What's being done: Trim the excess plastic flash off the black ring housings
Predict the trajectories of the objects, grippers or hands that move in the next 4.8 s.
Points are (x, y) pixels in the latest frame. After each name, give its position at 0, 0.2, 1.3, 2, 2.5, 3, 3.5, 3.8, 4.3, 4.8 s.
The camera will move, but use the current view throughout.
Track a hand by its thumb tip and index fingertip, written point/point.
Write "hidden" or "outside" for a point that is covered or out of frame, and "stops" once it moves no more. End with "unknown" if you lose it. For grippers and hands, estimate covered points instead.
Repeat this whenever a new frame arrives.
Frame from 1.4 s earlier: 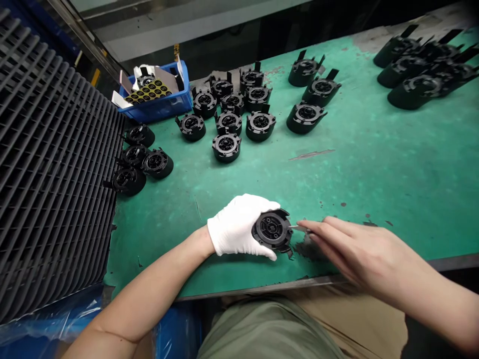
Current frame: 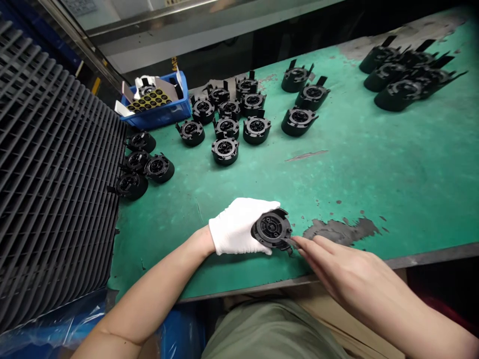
black ring housing: (272, 228) (273, 227) (268, 233) (269, 233) (279, 217) (278, 220) (405, 125) (435, 125) (351, 183) (267, 217)
silver utility knife: (326, 255) (323, 245) (321, 250) (323, 263) (340, 211) (344, 209) (344, 209) (344, 209) (344, 209) (330, 208)
left hand: (275, 258)/(280, 210) (277, 260)/(280, 208) (284, 276)/(268, 229) (285, 278)/(268, 227) (276, 241)/(270, 208) (258, 226)/(254, 226) (236, 192)/(238, 191) (240, 195)/(240, 194) (272, 228)/(251, 179) (268, 245)/(272, 191)
right hand: (313, 251)/(294, 240) (311, 249)/(299, 232) (312, 252)/(292, 235) (320, 266)/(287, 241) (317, 212)/(306, 196) (296, 213)/(284, 203) (362, 159)/(366, 138) (379, 161)/(380, 145) (381, 192)/(343, 179) (309, 217)/(302, 206)

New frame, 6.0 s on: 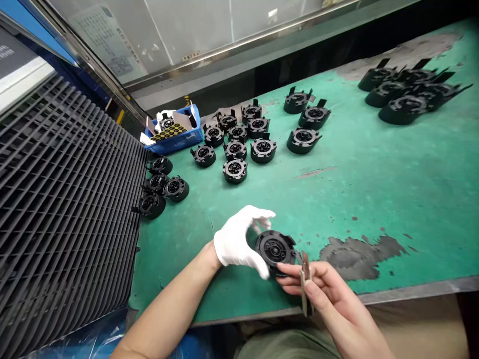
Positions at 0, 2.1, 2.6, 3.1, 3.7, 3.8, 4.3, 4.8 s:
black ring housing: (275, 251) (281, 259) (282, 260) (282, 260) (279, 257) (276, 255) (283, 247) (285, 250)
silver utility knife: (306, 284) hidden (308, 249) (319, 255) (309, 251) (309, 260) (344, 261) (339, 251)
left hand: (282, 273)/(271, 216) (284, 272)/(299, 231) (285, 274)/(300, 235) (284, 273)/(300, 233) (283, 274)/(295, 231) (287, 276)/(293, 228) (301, 277)/(291, 236) (299, 275)/(279, 253)

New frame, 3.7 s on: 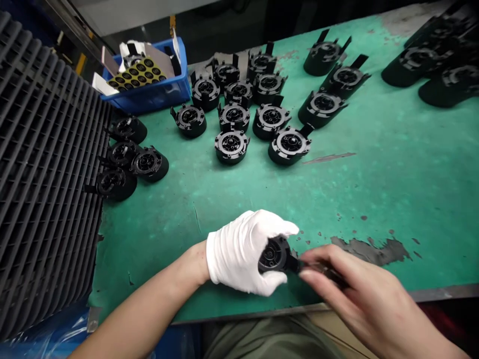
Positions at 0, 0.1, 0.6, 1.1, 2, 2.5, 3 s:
black ring housing: (274, 256) (271, 253) (279, 244) stops
silver utility knife: (329, 273) (322, 280) (362, 281) (359, 269) (387, 298) (377, 271) (384, 275)
left hand: (275, 273)/(297, 229) (279, 275)/(296, 226) (297, 282)/(289, 231) (292, 276)/(272, 248) (300, 280)/(273, 253) (291, 275)/(269, 252) (292, 275)/(268, 253)
right hand: (299, 266)/(299, 265) (295, 270)/(293, 267) (334, 267)/(320, 255) (319, 256)/(307, 249) (334, 281)/(296, 267) (321, 252)/(308, 249) (329, 254)/(304, 249)

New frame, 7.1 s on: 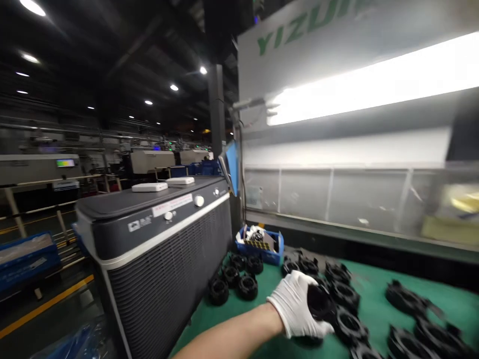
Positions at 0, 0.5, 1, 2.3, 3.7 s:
black ring housing: (320, 302) outside outside outside outside
left hand: (323, 332)/(314, 287) outside outside outside outside

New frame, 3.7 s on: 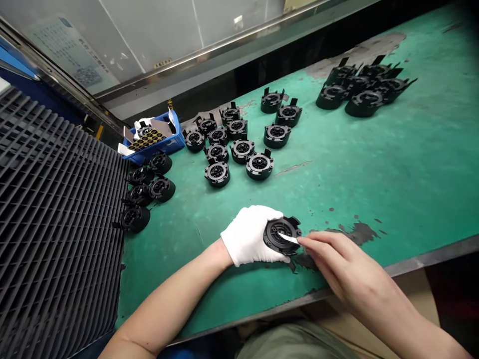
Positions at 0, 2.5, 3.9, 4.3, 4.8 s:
silver utility knife: (322, 250) (314, 259) (326, 259) (324, 260) (328, 247)
left hand: (298, 269)/(282, 234) (304, 277)/(285, 236) (305, 282)/(288, 242) (303, 281)/(284, 242) (289, 275)/(285, 220)
right hand: (316, 250)/(297, 238) (314, 265)/(299, 249) (327, 261)/(297, 246) (324, 261)/(296, 246) (322, 246)/(298, 234)

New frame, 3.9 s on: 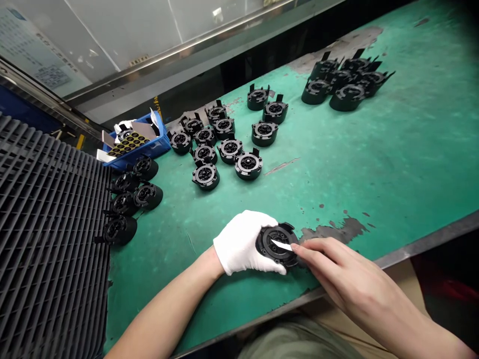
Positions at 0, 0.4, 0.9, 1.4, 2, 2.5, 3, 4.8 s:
silver utility knife: (318, 257) (317, 258) (320, 245) (330, 253) (331, 250) (337, 259) (341, 257) (329, 252)
left hand: (299, 283)/(281, 242) (296, 282)/(277, 242) (283, 276)/(277, 220) (282, 269)/(281, 232) (278, 266)/(284, 229) (278, 265)/(279, 238) (278, 264)/(279, 238) (273, 236)/(267, 206)
right hand: (319, 259)/(290, 247) (316, 259)/(288, 246) (314, 245)/(289, 234) (309, 250)/(289, 231) (321, 253)/(296, 237) (326, 256)/(283, 233) (321, 254)/(284, 235) (315, 249)/(302, 244)

